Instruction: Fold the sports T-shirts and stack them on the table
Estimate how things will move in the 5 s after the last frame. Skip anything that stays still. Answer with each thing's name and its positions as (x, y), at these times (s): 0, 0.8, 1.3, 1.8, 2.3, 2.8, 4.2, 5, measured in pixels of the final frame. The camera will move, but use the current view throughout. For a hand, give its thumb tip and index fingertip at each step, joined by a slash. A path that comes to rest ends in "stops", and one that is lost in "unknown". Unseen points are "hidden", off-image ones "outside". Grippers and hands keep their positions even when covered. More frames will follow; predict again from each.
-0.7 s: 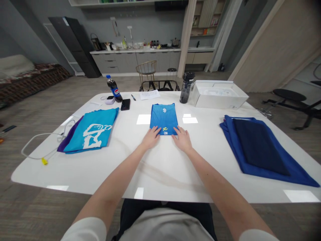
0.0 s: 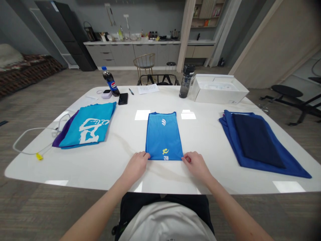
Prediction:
blue T-shirt with white and yellow logos: (164, 136) (164, 141) (164, 140) (207, 156) (282, 142) (266, 140) hidden (261, 142)
turquoise T-shirt with white print: (90, 125) (90, 125) (90, 125) (90, 125) (90, 125) (90, 125) (87, 123) (177, 145)
left hand: (144, 159)/(149, 159) (152, 120)/(149, 117) (153, 117)/(152, 115) (199, 126)/(196, 124) (270, 106)/(265, 105) (214, 127)/(215, 125) (91, 109)/(95, 109) (180, 127)/(177, 121)
right hand: (183, 157)/(184, 160) (172, 118)/(176, 118) (178, 119)/(178, 121) (254, 154)/(249, 159) outside (233, 124)/(231, 123) (134, 125)/(137, 127) (184, 145)/(183, 141)

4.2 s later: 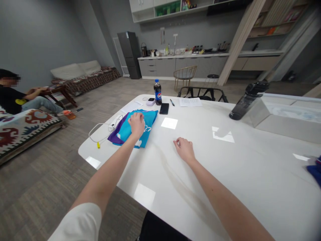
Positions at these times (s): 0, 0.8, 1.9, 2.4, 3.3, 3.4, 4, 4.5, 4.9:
turquoise T-shirt with white print: (137, 129) (228, 183) (224, 190) (217, 186) (204, 174) (204, 176) (204, 172) (205, 172) (209, 173)
left hand: (143, 117)/(145, 118) (236, 160)/(229, 149) (241, 145)/(241, 146) (210, 143)/(208, 134) (166, 121)/(167, 119) (162, 122)/(158, 117) (186, 134)/(183, 129) stops
right hand: (176, 141)/(177, 143) (242, 190)/(239, 183) (258, 163)/(254, 162) (247, 161)/(248, 161) (204, 149)/(205, 145) (205, 148)/(205, 146) (195, 137)/(200, 140) (256, 141)/(257, 144) (266, 149)/(269, 146)

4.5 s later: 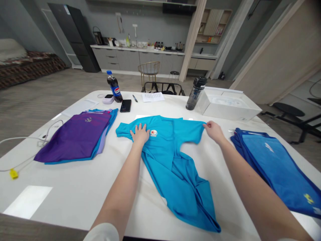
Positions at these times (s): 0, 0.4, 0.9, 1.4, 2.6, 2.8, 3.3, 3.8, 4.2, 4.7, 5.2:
turquoise T-shirt with white print: (170, 162) (172, 162) (173, 158) (175, 151) (175, 151) (174, 151) (171, 153) stops
left hand: (149, 129)/(146, 124) (150, 130)/(145, 125) (151, 123)/(146, 118) (153, 115)/(148, 111) (150, 194)/(147, 195) (156, 196)/(155, 186) (162, 197)/(158, 191) (129, 184)/(127, 181) (140, 187)/(136, 181) (157, 201)/(160, 180) (160, 127)/(157, 119)
right hand: (203, 126)/(203, 127) (209, 130)/(211, 128) (188, 124)/(192, 120) (188, 117)/(191, 114) (216, 208)/(228, 215) (209, 197)/(211, 195) (170, 192)/(166, 183) (152, 184)/(152, 175) (188, 177)/(190, 166) (200, 196)/(200, 176) (183, 132)/(184, 125)

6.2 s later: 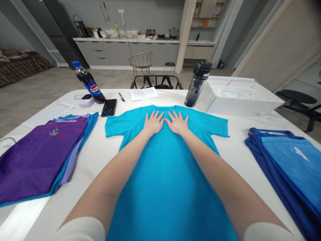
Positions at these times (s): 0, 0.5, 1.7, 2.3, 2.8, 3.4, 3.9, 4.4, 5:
turquoise T-shirt with white print: (167, 163) (167, 163) (167, 163) (167, 163) (167, 163) (167, 163) (167, 163) (167, 163) (177, 178)
left hand: (164, 118)/(162, 112) (166, 121)/(164, 115) (142, 124)/(137, 118) (157, 123)/(153, 114) (164, 171)/(163, 153) outside/(170, 227) (162, 206)/(162, 180) (168, 179)/(169, 161) (183, 112)/(182, 109)
right hand: (168, 116)/(171, 111) (170, 121)/(171, 116) (197, 129)/(202, 122) (183, 124)/(184, 117) (174, 166)/(174, 150) outside/(184, 220) (210, 207)/(206, 183) (211, 168)/(210, 157) (224, 124)/(225, 121)

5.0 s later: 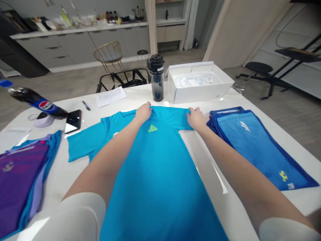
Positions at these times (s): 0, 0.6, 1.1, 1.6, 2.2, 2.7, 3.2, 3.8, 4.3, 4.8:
turquoise T-shirt with white print: (154, 171) (153, 167) (141, 172) (139, 169) (138, 171) (141, 175) (132, 176) (128, 188) (126, 179) (123, 183)
left hand: (151, 109)/(150, 106) (147, 105)/(148, 104) (117, 124)/(118, 127) (113, 132)/(114, 132) (129, 136)/(126, 126) (129, 137)/(127, 127) (148, 174)/(153, 170) (147, 178)/(151, 175) outside outside
right hand: (187, 113)/(189, 109) (178, 109)/(182, 113) (136, 114)/(133, 110) (140, 106)/(141, 105) (134, 123)/(135, 115) (146, 147)/(146, 140) (173, 214)/(180, 211) outside outside outside

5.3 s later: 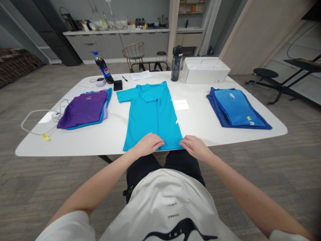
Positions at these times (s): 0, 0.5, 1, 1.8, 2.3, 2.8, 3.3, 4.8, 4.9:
turquoise T-shirt with white print: (151, 115) (154, 118) (154, 118) (154, 118) (154, 118) (154, 117) (153, 108) (159, 116) (159, 116)
left hand: (163, 145)/(162, 145) (167, 129)/(168, 121) (166, 113)/(165, 106) (144, 90)/(143, 90) (133, 89)/(132, 88) (119, 93)/(118, 94) (137, 71)/(134, 66) (148, 82)/(149, 81) (150, 82)/(151, 82)
right hand: (180, 145)/(179, 146) (171, 127)/(169, 121) (167, 115)/(167, 108) (164, 83)/(165, 80) (162, 80)/(162, 80) (136, 87)/(135, 86) (143, 80)/(143, 80) (166, 83)/(167, 85) (167, 82)/(168, 85)

